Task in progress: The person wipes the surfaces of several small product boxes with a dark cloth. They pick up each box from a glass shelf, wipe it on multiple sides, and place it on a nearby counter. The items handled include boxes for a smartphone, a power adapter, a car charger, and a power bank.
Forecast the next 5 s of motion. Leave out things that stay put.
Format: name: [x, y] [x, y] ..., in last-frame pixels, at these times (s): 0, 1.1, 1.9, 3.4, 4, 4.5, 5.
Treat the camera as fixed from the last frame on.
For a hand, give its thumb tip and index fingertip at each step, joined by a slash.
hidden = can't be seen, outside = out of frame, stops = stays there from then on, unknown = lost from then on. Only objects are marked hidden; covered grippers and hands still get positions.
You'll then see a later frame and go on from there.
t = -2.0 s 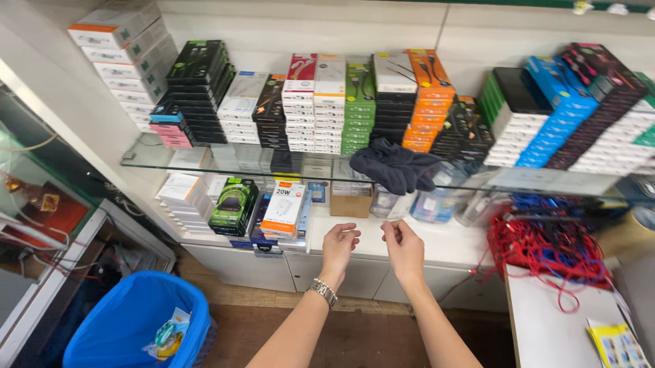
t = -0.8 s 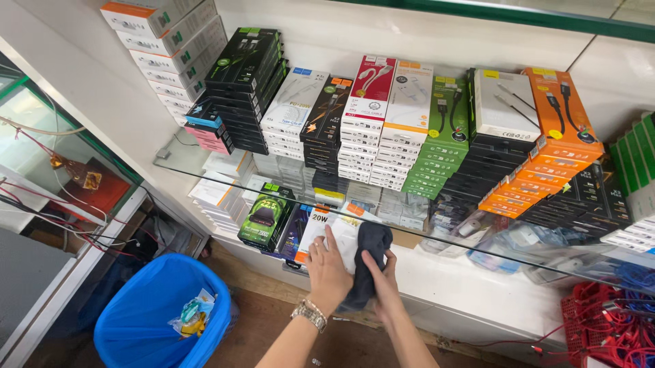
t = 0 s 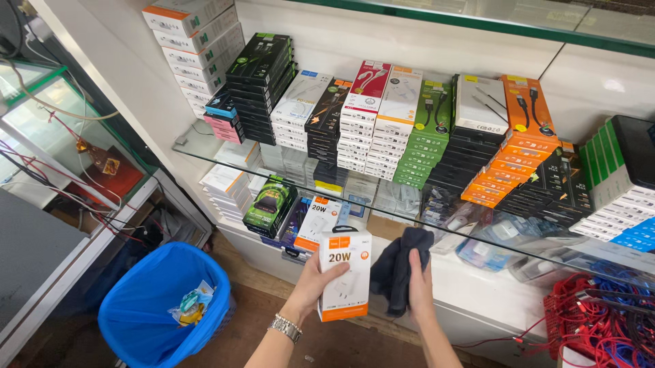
dark cloth: [399, 268] [376, 265] [386, 220] [341, 233] [400, 251] [388, 255] [417, 204]
white and orange 20W charger box: [344, 276] [347, 264] [343, 248] [337, 235] [376, 251] [379, 240] [354, 238]
left hand: [346, 265]/[344, 250] [347, 251]/[344, 238] [316, 238]/[333, 230] [318, 209]/[340, 206] [398, 230]/[335, 204] [398, 217]/[344, 197] [351, 210]/[319, 202]
right hand: [415, 247]/[415, 238] [381, 241]/[361, 245] [385, 226]/[392, 213] [345, 259]/[345, 230] [418, 235]/[400, 228] [399, 233]/[378, 232] [422, 215]/[435, 187]

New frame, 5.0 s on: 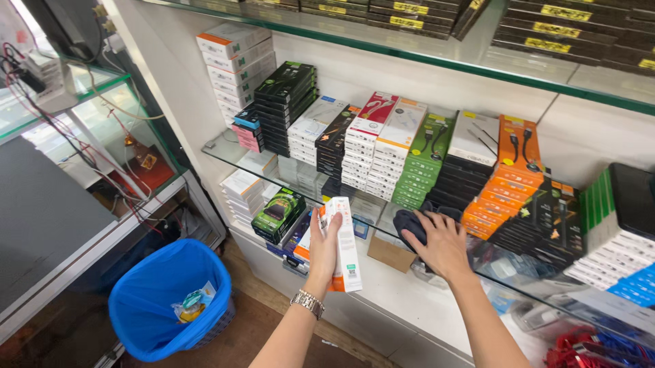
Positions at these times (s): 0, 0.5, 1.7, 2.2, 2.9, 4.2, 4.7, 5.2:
dark cloth: [411, 227] [441, 243] [441, 243] [441, 243] [441, 243] [418, 236] [360, 242] [389, 252]
white and orange 20W charger box: [342, 245] [282, 196] [213, 108] [215, 103] [216, 113] stops
white and orange 20W charger box: [306, 243] [306, 243] [306, 243] [306, 243] [316, 238] [347, 261] [334, 254] [349, 251]
left hand: [338, 215]/[315, 209] [289, 195]/[243, 175] [219, 129]/[201, 107] [225, 130]/[213, 113] [296, 225]/[291, 219] [348, 256]/[350, 244] [337, 260]/[340, 240] [344, 260]/[346, 236]
right hand: [406, 231]/[419, 207] [297, 215]/[302, 198] [217, 116]/[222, 105] [221, 118]/[227, 113] [304, 226]/[306, 222] [401, 228]/[419, 225] [348, 232]/[365, 222] [382, 229]/[396, 223]

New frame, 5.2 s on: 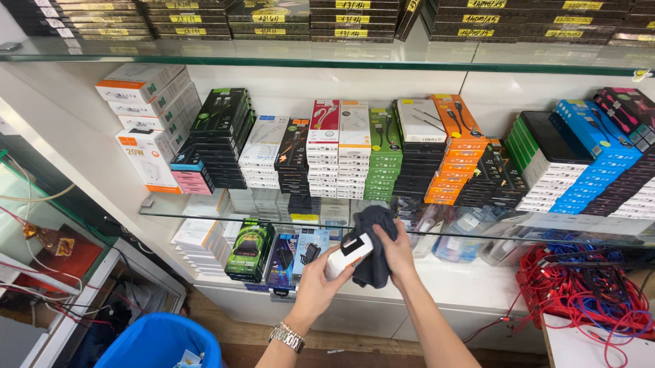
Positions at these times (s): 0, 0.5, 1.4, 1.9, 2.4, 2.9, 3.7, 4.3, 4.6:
dark cloth: [375, 243] [389, 254] [382, 249] [367, 248] [343, 260] [374, 250] [364, 247] [370, 229] [389, 201]
white and orange 20W charger box: [348, 258] [353, 276] [369, 276] [347, 262] [314, 250] [329, 240] [337, 226] [337, 237] [335, 252]
left hand: [353, 269]/[344, 245] [356, 270]/[353, 254] [362, 241]/[381, 246] [336, 229]/[353, 233] [295, 228]/[313, 222] [291, 223]/[320, 214] [333, 207]/[313, 204] [309, 211]/[331, 207] [306, 227]/[324, 227]
right hand: [373, 226]/[381, 216] [392, 231]/[392, 229] [376, 243]/[379, 225] [372, 239]/[370, 231] [357, 256]/[369, 242] [389, 236]/[377, 228] [360, 256]/[367, 223] [367, 226]/[374, 212] [387, 219]/[390, 190]

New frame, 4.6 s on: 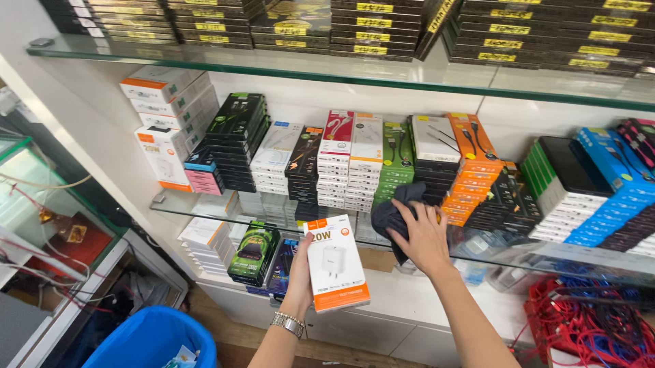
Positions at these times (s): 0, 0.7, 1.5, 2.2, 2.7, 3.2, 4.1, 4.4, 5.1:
dark cloth: [395, 215] [414, 232] [414, 232] [414, 232] [414, 232] [414, 232] [414, 232] [414, 232] [352, 261]
white and orange 20W charger box: [336, 263] [298, 244] [163, 155] [162, 157] [162, 163] stops
light blue power bank box: [312, 259] [312, 259] [312, 259] [312, 259] [312, 259] [312, 259] [322, 271] [313, 282] [334, 286]
left hand: [308, 235]/[327, 236] [270, 224]/[274, 222] [160, 177]/[139, 157] [168, 181]/[147, 163] [218, 205]/[219, 202] [292, 251]/[293, 244] [302, 272]/[303, 281] [294, 262]/[306, 267] [341, 298]/[336, 268]
right hand: [390, 234]/[396, 205] [316, 239]/[312, 227] [168, 165]/[181, 150] [173, 175]/[186, 167] [220, 197]/[224, 200] [313, 240]/[313, 244] [337, 281]/[340, 276] [334, 289]/[331, 282] [354, 266]/[364, 250]

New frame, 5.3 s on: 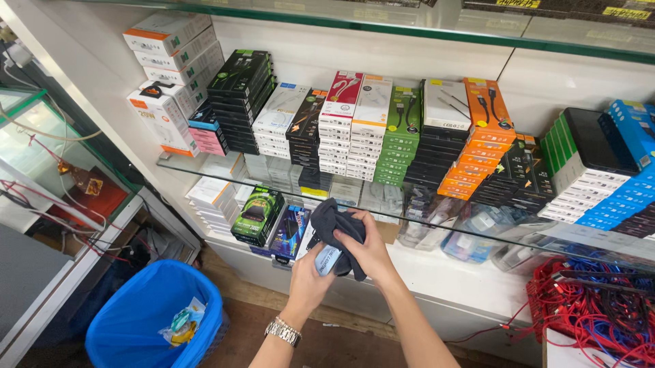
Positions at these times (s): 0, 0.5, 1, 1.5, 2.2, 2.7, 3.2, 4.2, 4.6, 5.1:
dark cloth: [339, 233] [360, 249] [341, 242] [338, 276] [337, 259] [377, 276] [331, 279] [414, 194] [415, 207] [415, 207]
light blue power bank box: [326, 259] [328, 261] [315, 252] [312, 237] [312, 271] [341, 272] [305, 251] [337, 246] [378, 253] [467, 292]
left hand: [336, 266]/[327, 238] [330, 247]/[328, 237] [300, 239]/[307, 232] [319, 235]/[343, 242] [308, 237]/[313, 230] [312, 243]/[308, 236] [276, 232]/[311, 222] [303, 221]/[328, 214] [358, 222]/[370, 229] [462, 279]/[456, 268]
right hand: [335, 235]/[346, 222] [363, 242]/[360, 229] [353, 257]/[358, 232] [345, 291]/[346, 259] [337, 272]/[342, 249] [375, 260]/[360, 260] [339, 303]/[333, 276] [399, 221]/[406, 191] [428, 218]/[425, 215] [498, 304]/[497, 294]

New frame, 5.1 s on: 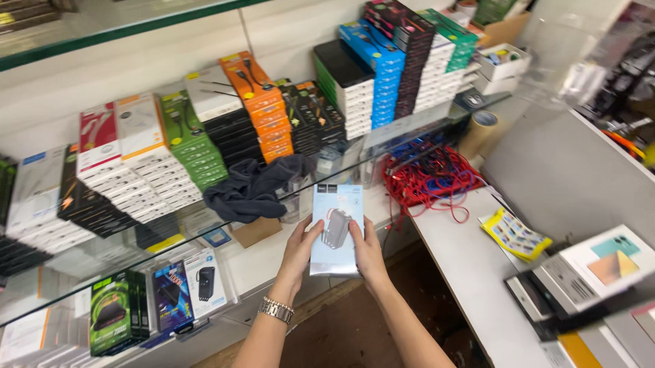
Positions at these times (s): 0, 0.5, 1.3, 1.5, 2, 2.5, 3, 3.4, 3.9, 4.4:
dark cloth: [254, 188] [254, 188] [254, 188] [254, 188] [254, 188] [254, 188] [254, 188] [254, 188] [262, 192] [231, 267]
light blue power bank box: [336, 229] [439, 259] [479, 270] [479, 270] [479, 270] hidden hidden hidden hidden hidden
white power bank box: [206, 283] [206, 283] [206, 283] [206, 283] [206, 283] [206, 283] [214, 286] [220, 283] [239, 282] [226, 297]
left hand: [319, 224]/[315, 218] [412, 255]/[410, 253] [451, 249]/[446, 250] [424, 236]/[425, 238] [299, 241]/[304, 238] [185, 301]/[185, 298] [192, 304]/[201, 302] [195, 286]/[196, 291] [217, 268]/[228, 263] [241, 298]/[227, 284]
right hand: [353, 223]/[353, 216] [456, 267]/[458, 263] [463, 257]/[462, 254] [437, 240]/[435, 235] [313, 237]/[305, 235] [236, 274]/[233, 279] [229, 292]/[240, 287] [235, 276]/[237, 276] [237, 216]/[246, 195] [218, 280]/[225, 249]

